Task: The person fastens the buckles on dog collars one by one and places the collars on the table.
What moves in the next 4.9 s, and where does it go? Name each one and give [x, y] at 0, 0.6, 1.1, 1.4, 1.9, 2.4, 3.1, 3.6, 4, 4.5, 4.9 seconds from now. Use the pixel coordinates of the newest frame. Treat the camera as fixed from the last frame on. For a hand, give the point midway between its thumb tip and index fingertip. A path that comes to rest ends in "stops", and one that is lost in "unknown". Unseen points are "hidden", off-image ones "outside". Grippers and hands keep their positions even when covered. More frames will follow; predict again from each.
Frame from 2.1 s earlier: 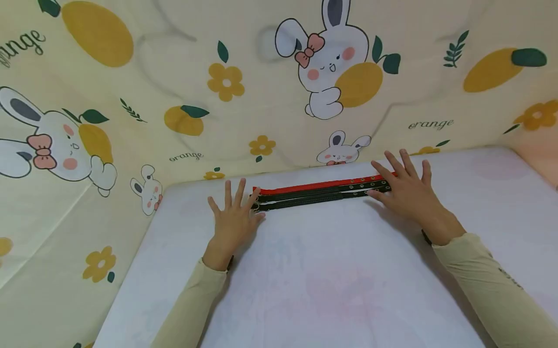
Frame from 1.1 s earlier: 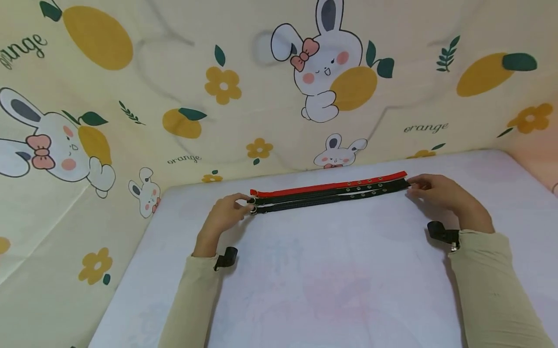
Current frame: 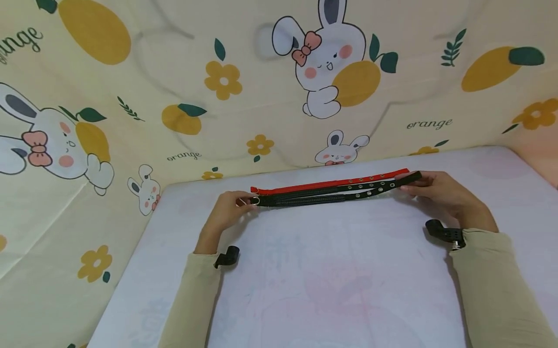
black dog collar: [328, 200] [327, 203] [322, 200] [324, 213] [321, 223] [321, 227] [322, 227] [330, 218] [329, 215] [328, 209] [327, 217]
left hand: [261, 203] [262, 195] [264, 176] [278, 179] [292, 184] [304, 189] [316, 189] [313, 177] [307, 173] [314, 176] [317, 175]
right hand: [403, 187] [390, 170] [369, 163] [356, 174] [339, 187] [327, 197] [323, 198] [329, 187] [333, 181] [330, 180] [325, 178]

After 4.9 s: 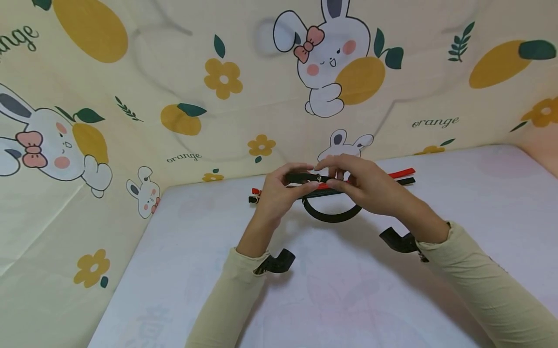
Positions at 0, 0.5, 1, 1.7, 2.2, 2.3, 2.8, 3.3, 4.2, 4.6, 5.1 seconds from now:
black dog collar: [332, 218] [328, 216] [329, 217] [325, 214] [326, 213] [326, 212] [324, 212] [324, 210] [326, 203] [329, 198] [332, 196]
left hand: [321, 176] [315, 172] [318, 173] [316, 171] [319, 171] [319, 171] [307, 166] [312, 167] [309, 167] [319, 175] [314, 171]

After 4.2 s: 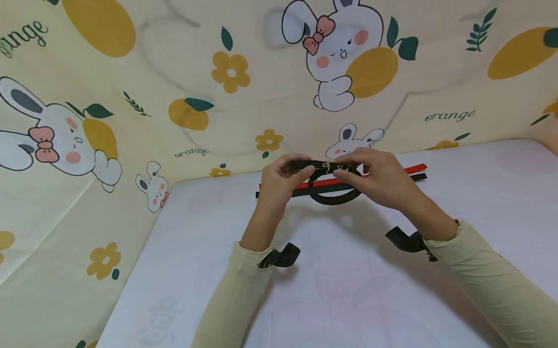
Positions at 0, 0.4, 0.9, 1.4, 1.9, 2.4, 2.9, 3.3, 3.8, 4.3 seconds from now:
black dog collar: [335, 200] [338, 194] [341, 192] [333, 202] [331, 199] [332, 200] [329, 193] [329, 188] [327, 187] [327, 192]
left hand: [318, 163] [327, 171] [322, 167] [328, 160] [328, 161] [326, 160] [320, 157] [313, 157] stops
right hand: [339, 170] [340, 172] [344, 167] [350, 157] [348, 159] [346, 160] [348, 155] [352, 152] [351, 154] [345, 156]

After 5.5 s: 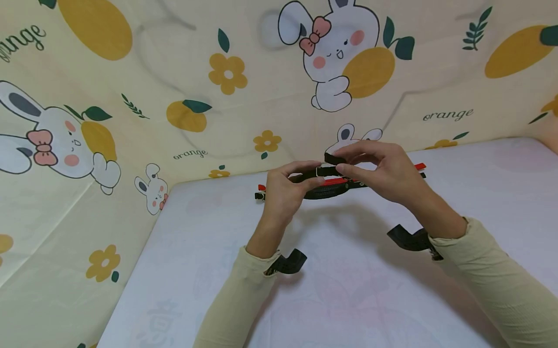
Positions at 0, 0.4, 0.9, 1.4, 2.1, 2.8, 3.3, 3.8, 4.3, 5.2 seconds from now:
black dog collar: [327, 193] [327, 190] [324, 186] [325, 186] [324, 188] [321, 193] [331, 203] [324, 204] [310, 211] [278, 244]
left hand: [329, 171] [329, 171] [332, 170] [333, 170] [332, 167] [303, 153] [313, 161] [302, 158] [295, 184] [267, 224]
right hand: [340, 162] [344, 170] [341, 175] [342, 173] [334, 171] [346, 162] [351, 148] [349, 168] [334, 178] [298, 222]

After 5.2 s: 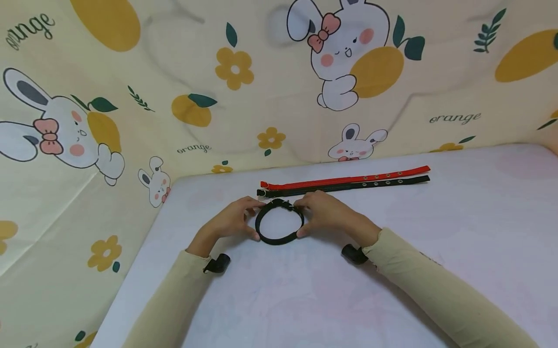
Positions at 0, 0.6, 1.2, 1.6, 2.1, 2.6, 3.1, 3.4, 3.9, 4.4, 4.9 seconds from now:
black dog collar: [341, 187] [341, 187] [341, 187] [341, 187] [344, 187] [343, 186] [340, 188] [341, 188] [350, 185] [354, 204] [356, 206]
left hand: [269, 221] [264, 209] [264, 186] [262, 187] [267, 197] [266, 197] [269, 193] [270, 185] [278, 175] [287, 170] [305, 174]
right hand: [300, 220] [322, 205] [402, 171] [441, 171] [433, 178] [418, 179] [404, 180] [401, 167] [399, 142] [372, 153] [348, 176]

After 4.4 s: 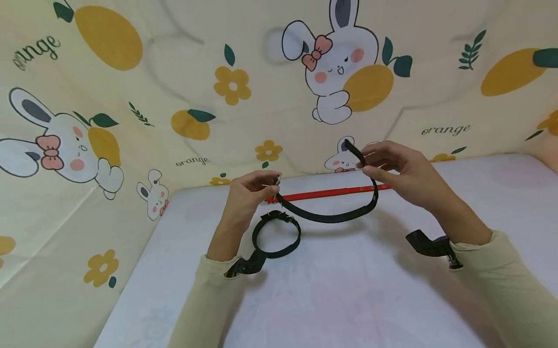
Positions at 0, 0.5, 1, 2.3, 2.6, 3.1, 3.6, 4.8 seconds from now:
black dog collar: [337, 218] [337, 222] [335, 227] [335, 231] [334, 233] [325, 231] stops
left hand: [284, 181] [302, 185] [309, 190] [311, 190] [316, 195] [308, 179] stops
right hand: [366, 164] [343, 186] [335, 196] [337, 195] [334, 198] [322, 193] [327, 188] [324, 184]

